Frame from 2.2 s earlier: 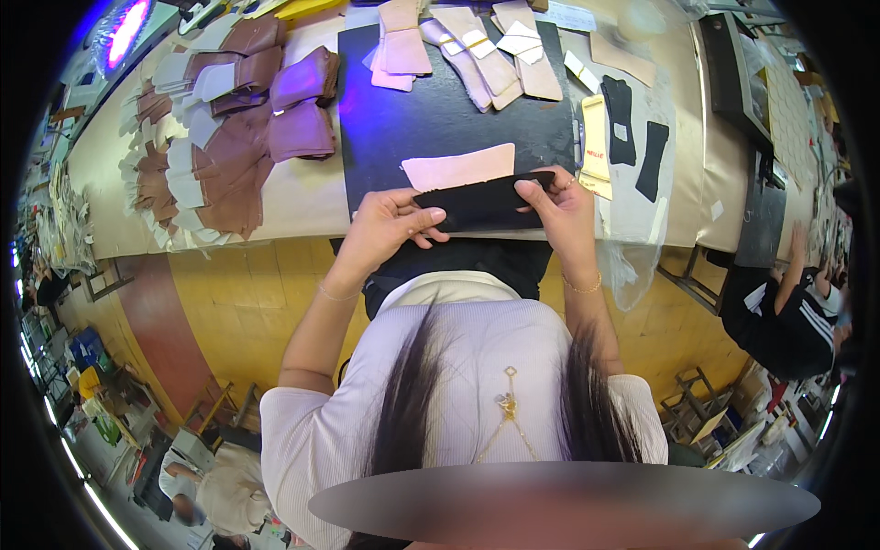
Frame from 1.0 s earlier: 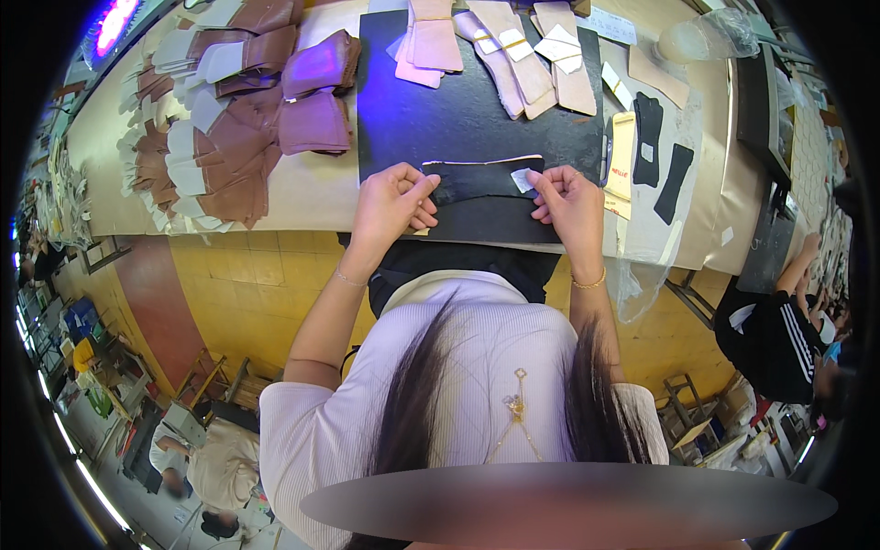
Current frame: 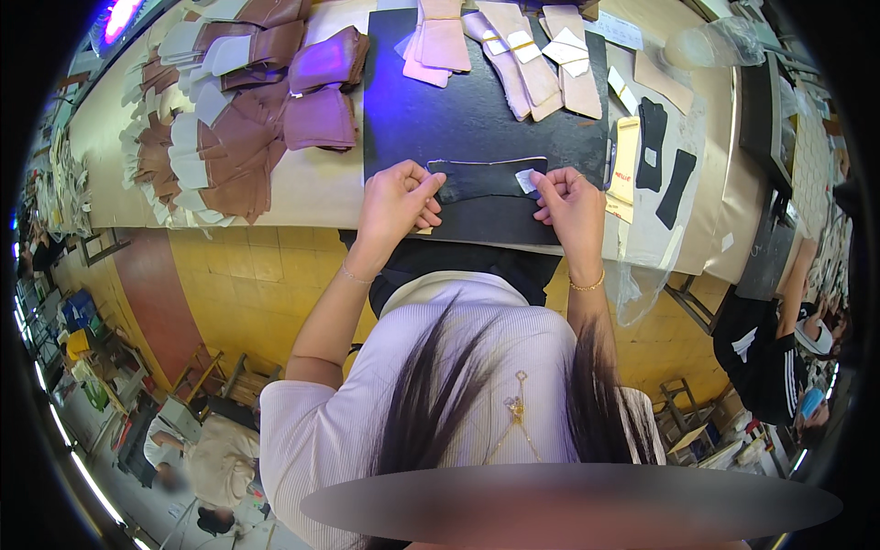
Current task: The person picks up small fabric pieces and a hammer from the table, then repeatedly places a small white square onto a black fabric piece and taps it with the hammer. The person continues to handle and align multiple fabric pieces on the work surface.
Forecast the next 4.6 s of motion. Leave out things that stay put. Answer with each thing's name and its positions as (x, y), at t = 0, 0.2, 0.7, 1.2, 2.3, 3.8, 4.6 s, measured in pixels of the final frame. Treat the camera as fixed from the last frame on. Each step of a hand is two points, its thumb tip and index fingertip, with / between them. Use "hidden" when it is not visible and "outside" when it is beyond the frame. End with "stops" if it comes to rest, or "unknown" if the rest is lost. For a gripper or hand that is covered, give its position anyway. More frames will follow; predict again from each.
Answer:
tan leather piece: hidden hidden hidden hidden hidden (492, 148) (478, 175)
left hand: (444, 175)/(432, 189) (439, 178)/(424, 194) (451, 219)/(456, 183) (457, 227)/(469, 182) (447, 216)/(439, 163) (466, 185)/(454, 134) (441, 177)/(439, 152)
right hand: (532, 174)/(541, 186) (533, 174)/(547, 178) (456, 231)/(461, 167) (490, 229)/(502, 163) (462, 223)/(477, 160) (498, 176)/(502, 151) (666, 178)/(680, 186)

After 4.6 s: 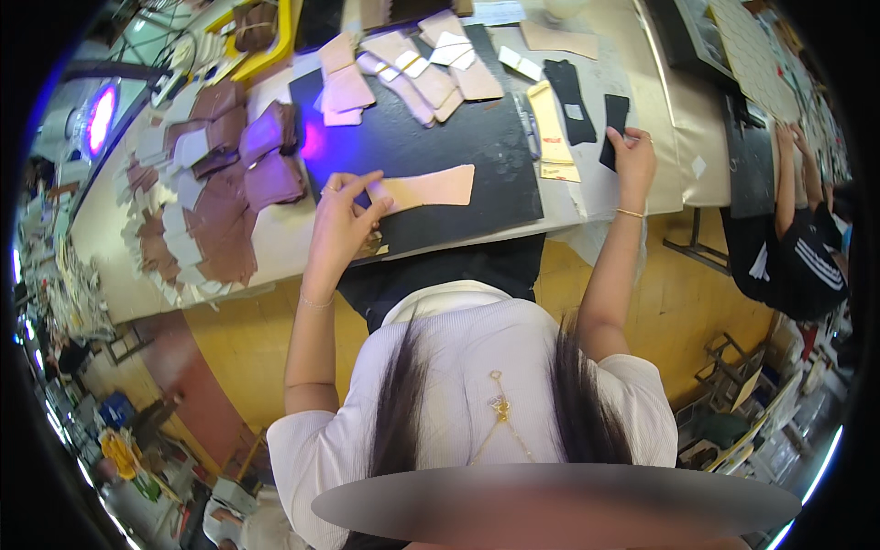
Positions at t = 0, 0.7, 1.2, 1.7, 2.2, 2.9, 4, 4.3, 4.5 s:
plain black fabric piece: (615, 131) (626, 130) (464, 149) (436, 222) (423, 201) (419, 192) (417, 190) (392, 190) (433, 186)
left hand: (384, 201)/(379, 180) (361, 197)/(359, 179) (402, 185)/(466, 215) (411, 224)/(414, 215) (376, 197)/(378, 205) (377, 190)/(376, 202) (378, 190)/(373, 203) (379, 210)/(363, 200) (398, 232)/(390, 193)
right hand: (609, 130)/(629, 132) (625, 122)/(651, 113) (498, 179)/(487, 152) (488, 208)/(477, 171) (473, 188)/(480, 192) (471, 181)/(480, 192) (469, 183)/(481, 187) (415, 215)/(412, 167) (381, 252)/(366, 191)

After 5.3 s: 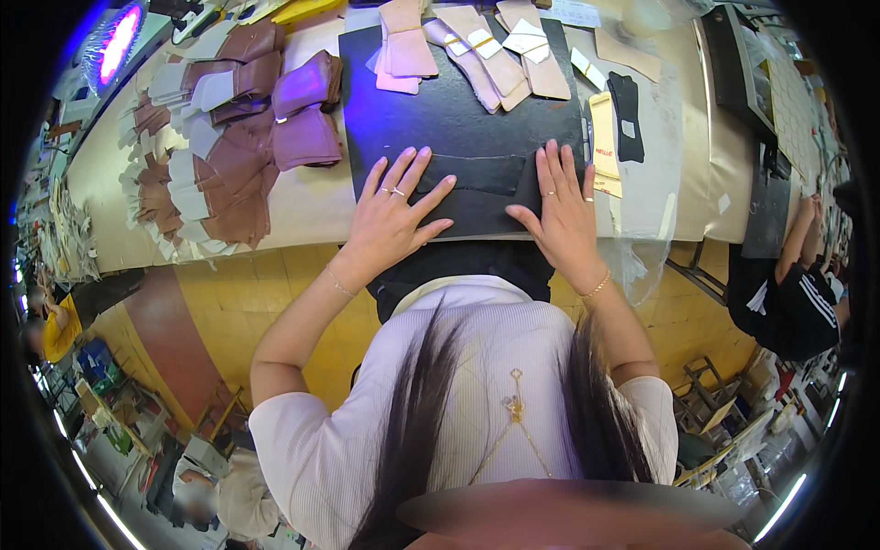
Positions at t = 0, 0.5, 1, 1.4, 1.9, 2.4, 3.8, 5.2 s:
black fabric piece with white sticker: hidden hidden hidden (487, 179) (523, 182) (506, 157) (510, 156) (513, 183)
plain black fabric piece: (470, 175) (455, 172) (471, 181) (486, 215) hidden hidden hidden hidden
tan leather piece: hidden hidden hidden (485, 195) (515, 197) (505, 176) (517, 175) (514, 183)
tan leather piece: hidden hidden hidden (483, 195) (514, 195) (503, 174) (514, 172) (513, 181)
left hand: (442, 215)/(452, 171) (426, 210)/(402, 158) (440, 186)/(433, 157) (424, 196)/(422, 191) (466, 239)/(460, 224) (521, 232)/(491, 138) (528, 235)/(488, 169) (517, 205)/(500, 177)
right hand: (505, 208)/(536, 148) (463, 233)/(453, 174) (498, 191)/(498, 160) (536, 196)/(548, 190) (565, 184)/(577, 174) (528, 180)/(528, 169) (518, 199)/(516, 189) (517, 198)/(518, 192)

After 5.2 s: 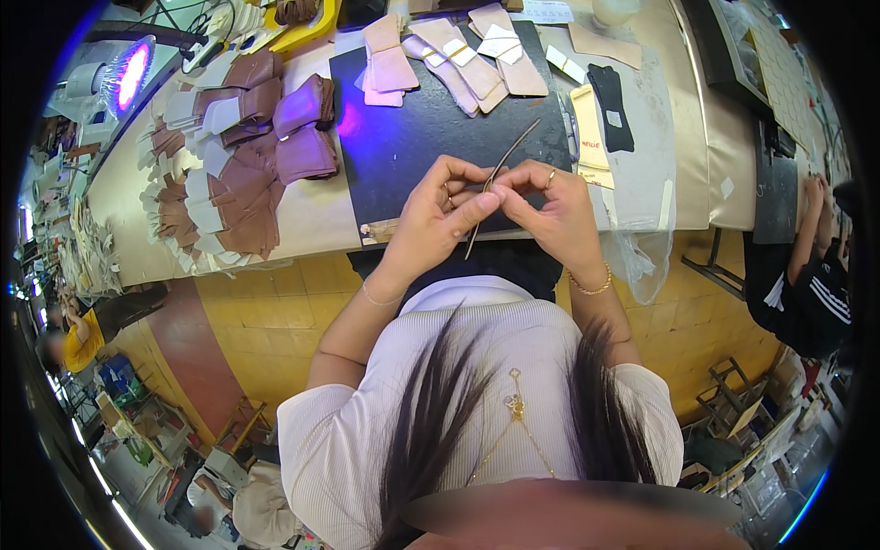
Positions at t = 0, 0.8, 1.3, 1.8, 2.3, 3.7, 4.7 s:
black fabric piece with white sticker: (490, 179) hidden hidden hidden (514, 178) (646, 179) (681, 162)
tan leather piece: (491, 179) (412, 157) (460, 156) hidden hidden hidden hidden
tan leather piece: (494, 179) (576, 160) (512, 157) (473, 164) hidden hidden hidden
small white card: (565, 65) (565, 65) (565, 65) (565, 65) (565, 65) (565, 65) (547, 70)
yellow rubber band: (565, 63) (565, 63) (565, 63) (565, 63) (565, 63) (565, 63) (552, 76)
left hand: (494, 199)/(479, 175) (402, 150)/(398, 154) (449, 154)/(455, 159) (475, 176)/(471, 165) (493, 197)/(479, 151) (485, 174)/(486, 153) (482, 167)/(483, 149)
right hand: (494, 192)/(497, 187) (581, 170)/(586, 170) (521, 182)/(528, 180) (499, 189)/(515, 174) (530, 161)/(522, 159) (664, 159)/(658, 142) (565, 90)/(563, 76)

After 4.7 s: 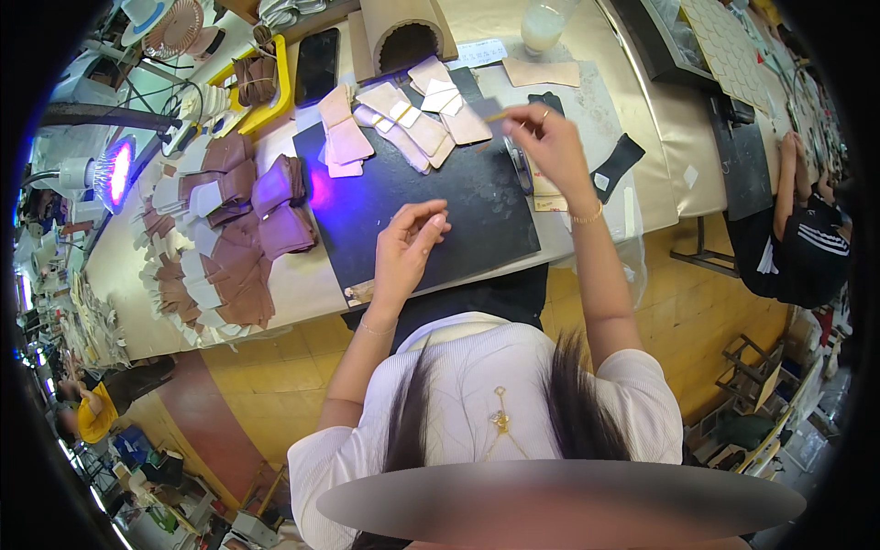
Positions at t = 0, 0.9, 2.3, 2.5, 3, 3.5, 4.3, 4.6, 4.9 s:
black fabric piece with white sticker: (616, 166) (616, 166) (616, 166) (616, 166) (616, 166) (615, 167) (616, 186) (504, 202) (491, 194)
small white card: (487, 113) (465, 221) (484, 242) (482, 242) (483, 222) (454, 204) (468, 195) (481, 184) (470, 180)
yellow rubber band: (494, 117) (466, 197) (483, 226) (518, 196) (592, 133) stops
left hand: (442, 219)/(442, 202) (449, 233)/(446, 208) (474, 242)/(474, 222) (467, 245)/(469, 223) (469, 226)/(467, 211) (441, 208)/(440, 196) (454, 192)/(457, 192) (469, 195)/(471, 199) (473, 204)/(467, 194)
right hand: (507, 128)/(503, 114) (478, 184)/(492, 179) (485, 228)/(493, 217) (516, 186)/(523, 181) (608, 125)/(616, 113) (622, 158)/(634, 144) (627, 159)/(628, 140) (511, 172)/(507, 156) (507, 167)/(503, 153)

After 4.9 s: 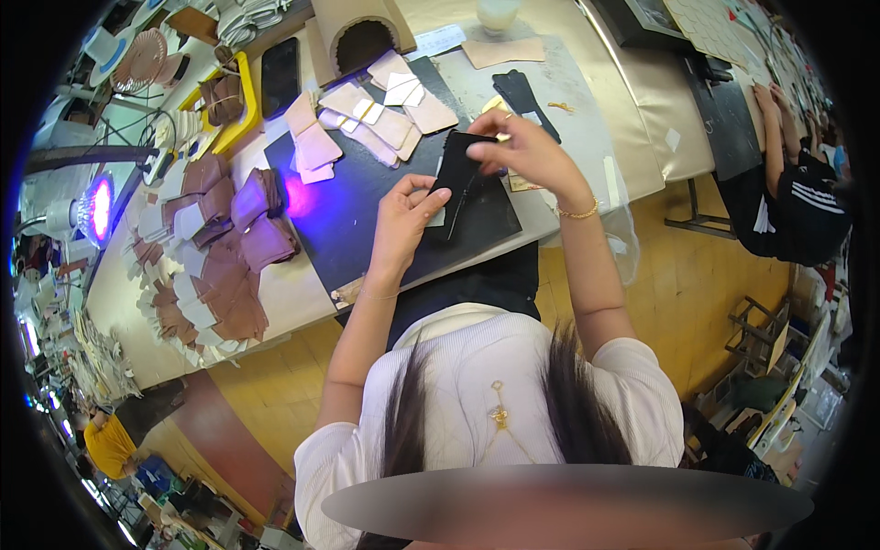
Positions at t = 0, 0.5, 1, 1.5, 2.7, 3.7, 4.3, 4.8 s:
black fabric piece with white sticker: (455, 179) (458, 185) (467, 192) (422, 186) (438, 201) (435, 210) (389, 211) (390, 231)
small white card: (440, 168) (441, 176) (453, 171) (542, 125) (432, 187) (442, 191) (443, 178) (441, 188)
yellow rubber band: (560, 106) (560, 106) (560, 106) hidden (557, 105) (474, 197) (527, 147) (560, 117)
right hand: (475, 150)/(471, 137) (526, 54)/(520, 42) (462, 163)/(456, 163) (554, 109)/(550, 101) (562, 106)/(561, 98) (502, 165)/(502, 180) (539, 127)/(543, 108) (463, 181)/(459, 171)

